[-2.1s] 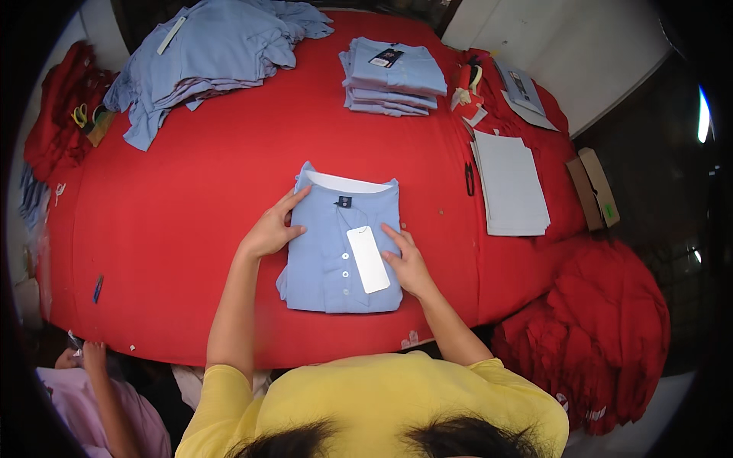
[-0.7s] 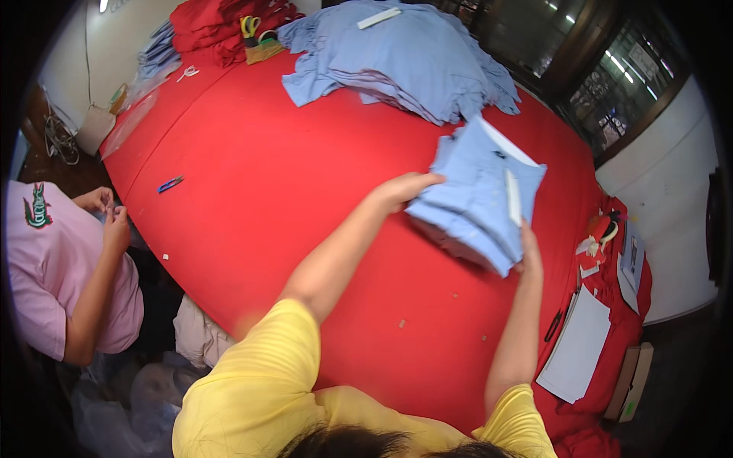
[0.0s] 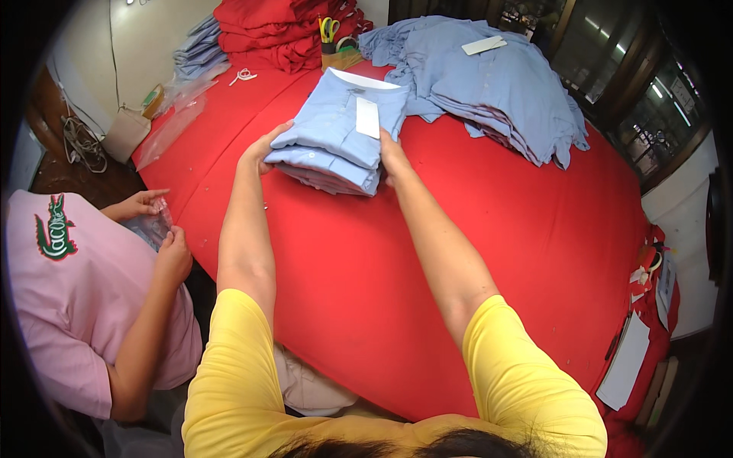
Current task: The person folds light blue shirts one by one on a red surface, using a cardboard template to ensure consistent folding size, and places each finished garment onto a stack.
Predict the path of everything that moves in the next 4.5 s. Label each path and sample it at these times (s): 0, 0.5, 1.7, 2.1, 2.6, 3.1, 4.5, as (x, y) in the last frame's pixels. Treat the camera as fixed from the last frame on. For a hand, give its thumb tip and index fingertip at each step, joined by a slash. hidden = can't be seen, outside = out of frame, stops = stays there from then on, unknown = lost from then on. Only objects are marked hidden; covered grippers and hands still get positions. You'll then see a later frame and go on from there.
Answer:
folded light blue shirt with white tag: (344, 117) (190, 169) stops
stack of folded light blue shirts: (329, 167) (328, 139) stops
light blue shirt with navy tag: (487, 74) (487, 74) (487, 74) (487, 74) (487, 80) (559, 310) (552, 326)
left hand: (290, 120)/(302, 131) (385, 303)/(371, 275) (379, 307)/(368, 280) (457, 293)/(446, 264) (460, 298)/(449, 270) (447, 269)/(444, 264) (458, 29)/outside
right hand: (377, 125)/(389, 135) (333, 174)/(323, 98) (618, 215)/(655, 210) (630, 239)/(626, 230) (543, 148)/(544, 153) (591, 373)/(586, 379) (678, 314)/(679, 302)

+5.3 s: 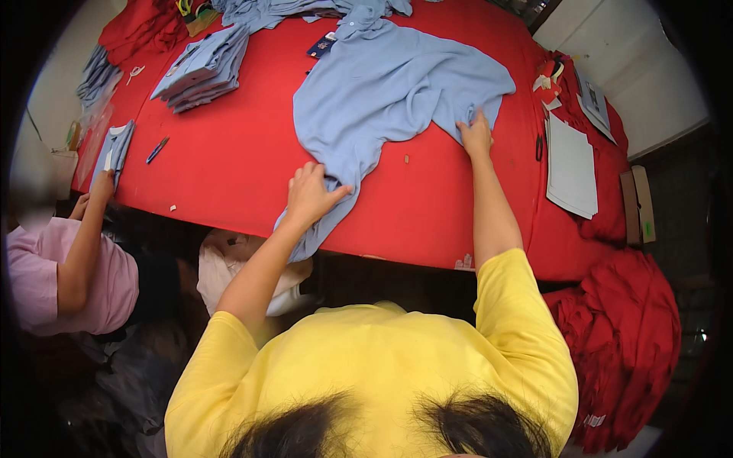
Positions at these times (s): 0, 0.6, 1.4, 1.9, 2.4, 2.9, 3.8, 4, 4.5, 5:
light blue shirt with navy tag: (384, 97) (394, 162) (399, 163) (413, 150) (397, 151) (380, 156) stops
cardboard folding sheet: (570, 166) (570, 166) (570, 166) (573, 164) (568, 159) (364, 132) (317, 118) (321, 118) (327, 119) (325, 127)
left hand: (337, 177)/(320, 171) (267, 175)/(265, 166) (331, 85)/(329, 73) (343, 35)/(325, 27) (297, 74)/(288, 78) (264, 99)/(250, 87) (315, 135)/(297, 115) (313, 141)/(296, 122) (293, 145)/(287, 127) (322, 130)/(303, 110)
right hand: (461, 120)/(477, 111) (537, 203)/(544, 194) (480, 107)/(487, 97) (546, 153)/(565, 157) (564, 152)/(567, 151) (407, 101)/(403, 97) (346, 81)/(339, 74) (312, 91)/(312, 77) (304, 93)/(310, 84) (302, 79)/(297, 72)

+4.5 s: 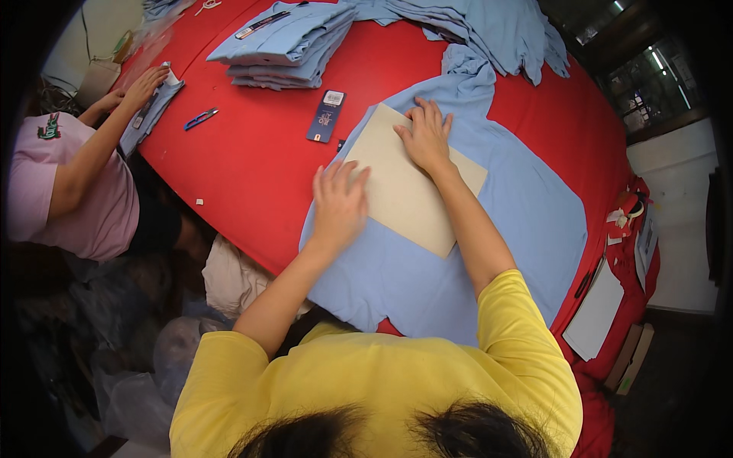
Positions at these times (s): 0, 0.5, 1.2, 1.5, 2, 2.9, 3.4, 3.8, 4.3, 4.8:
light blue shirt with navy tag: (441, 235) (441, 235) (440, 255) (439, 255) (448, 258) (438, 258) (441, 262) (445, 253) (444, 249) (475, 236)
cardboard folding sheet: (412, 181) (406, 184) (434, 230) stops
left hand: (364, 194)/(365, 170) (402, 188)/(390, 153) (355, 176)/(364, 146) (354, 168)/(374, 140) (374, 175)/(387, 158) (338, 183)/(375, 168) (348, 189)/(369, 176) (365, 197)/(390, 165) (366, 199)/(373, 165) (365, 148)/(366, 157)
right hand: (397, 127)/(408, 118) (401, 107)/(398, 94) (422, 137)/(426, 114) (457, 176)/(445, 159) (562, 261)/(565, 244) (557, 262)/(575, 257) (369, 317)/(363, 298) (485, 283)/(497, 268) (342, 320)/(346, 313) (461, 205)/(443, 186)

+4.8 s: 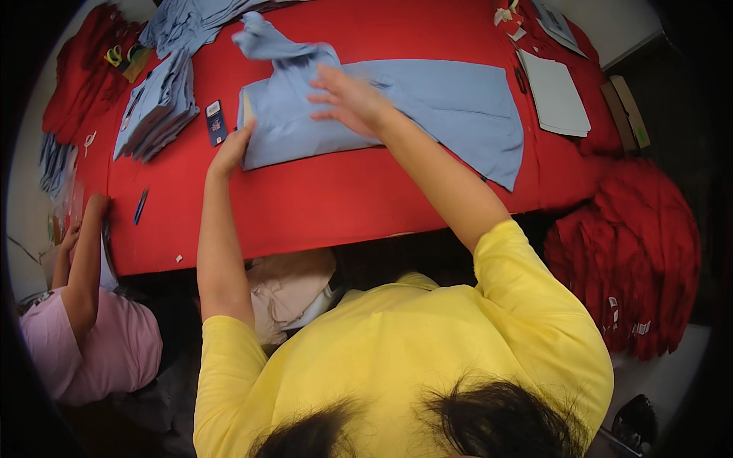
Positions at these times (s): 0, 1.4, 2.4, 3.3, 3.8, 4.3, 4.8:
light blue shirt with navy tag: (384, 109) (379, 107) (368, 103) (378, 104) (389, 104) (394, 109) (359, 106)
left hand: (252, 122)/(263, 130) (256, 126)/(247, 132) (254, 127)/(246, 130) (317, 91)/(313, 83) (334, 87)/(323, 80) (418, 109)/(406, 82) (390, 94)/(366, 77)
right hand: (326, 83)/(311, 88) (471, 82)/(475, 72) (376, 58)/(366, 52) (389, 120)/(378, 110) (407, 126)/(404, 106) (500, 113)/(513, 111) (414, 110)/(409, 102)

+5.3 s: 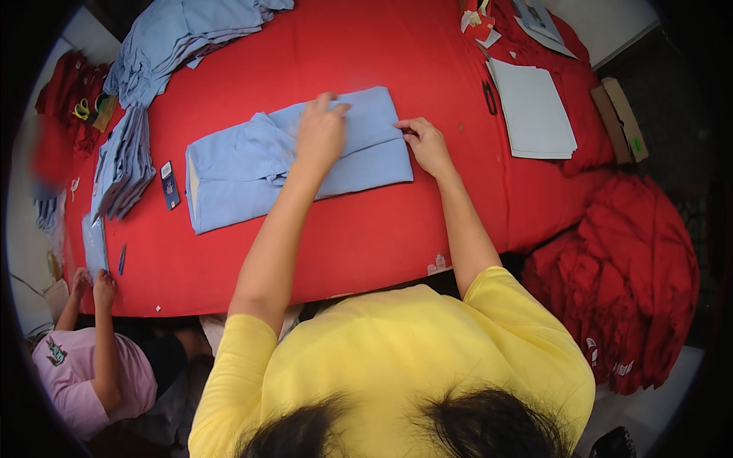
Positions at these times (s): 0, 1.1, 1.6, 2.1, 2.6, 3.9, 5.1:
light blue shirt with navy tag: (295, 158) (268, 160) (231, 172) (242, 181) (262, 189) (292, 197) (337, 156)
cardboard folding sheet: (192, 183) (192, 183) (187, 182) (182, 181) (198, 185) (228, 220) (341, 213)
left hand: (344, 123)/(351, 108) (377, 124)/(357, 124) (192, 181)/(183, 180) (206, 193)/(199, 198) (218, 196)/(210, 201) (254, 226)/(240, 225) (298, 198)/(292, 194)
right hand: (408, 136)/(400, 128) (381, 126)/(368, 119) (333, 141)/(325, 126) (274, 153)/(268, 138) (314, 172)/(315, 162) (311, 185)/(316, 149) (394, 188)/(396, 178)

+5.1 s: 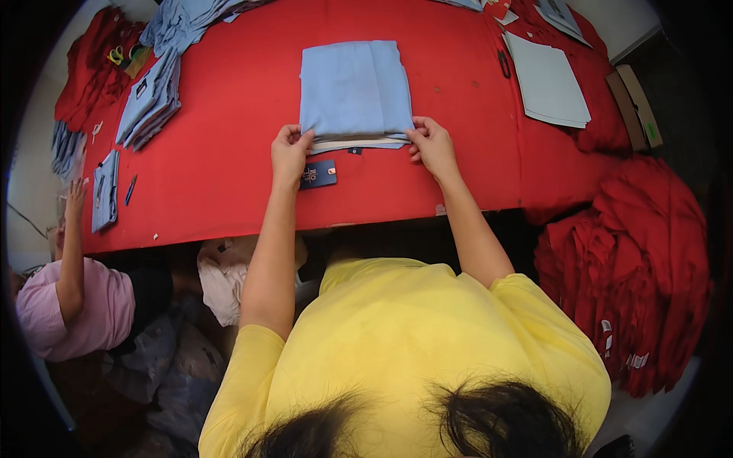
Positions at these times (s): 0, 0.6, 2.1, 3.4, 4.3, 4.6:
light blue shirt with navy tag: (355, 94) (352, 96) (271, 143) (279, 131) stops
left hand: (313, 128)/(308, 127) (310, 129)/(303, 146) (210, 104)/(214, 108) (260, 117)/(247, 111) (260, 93)/(255, 87) (220, 123)/(225, 132)
right hand: (408, 130)/(410, 124) (395, 124)/(405, 132) (296, 69)/(297, 71) (306, 70)/(300, 71) (265, 79)/(275, 71) (319, 77)/(329, 71)

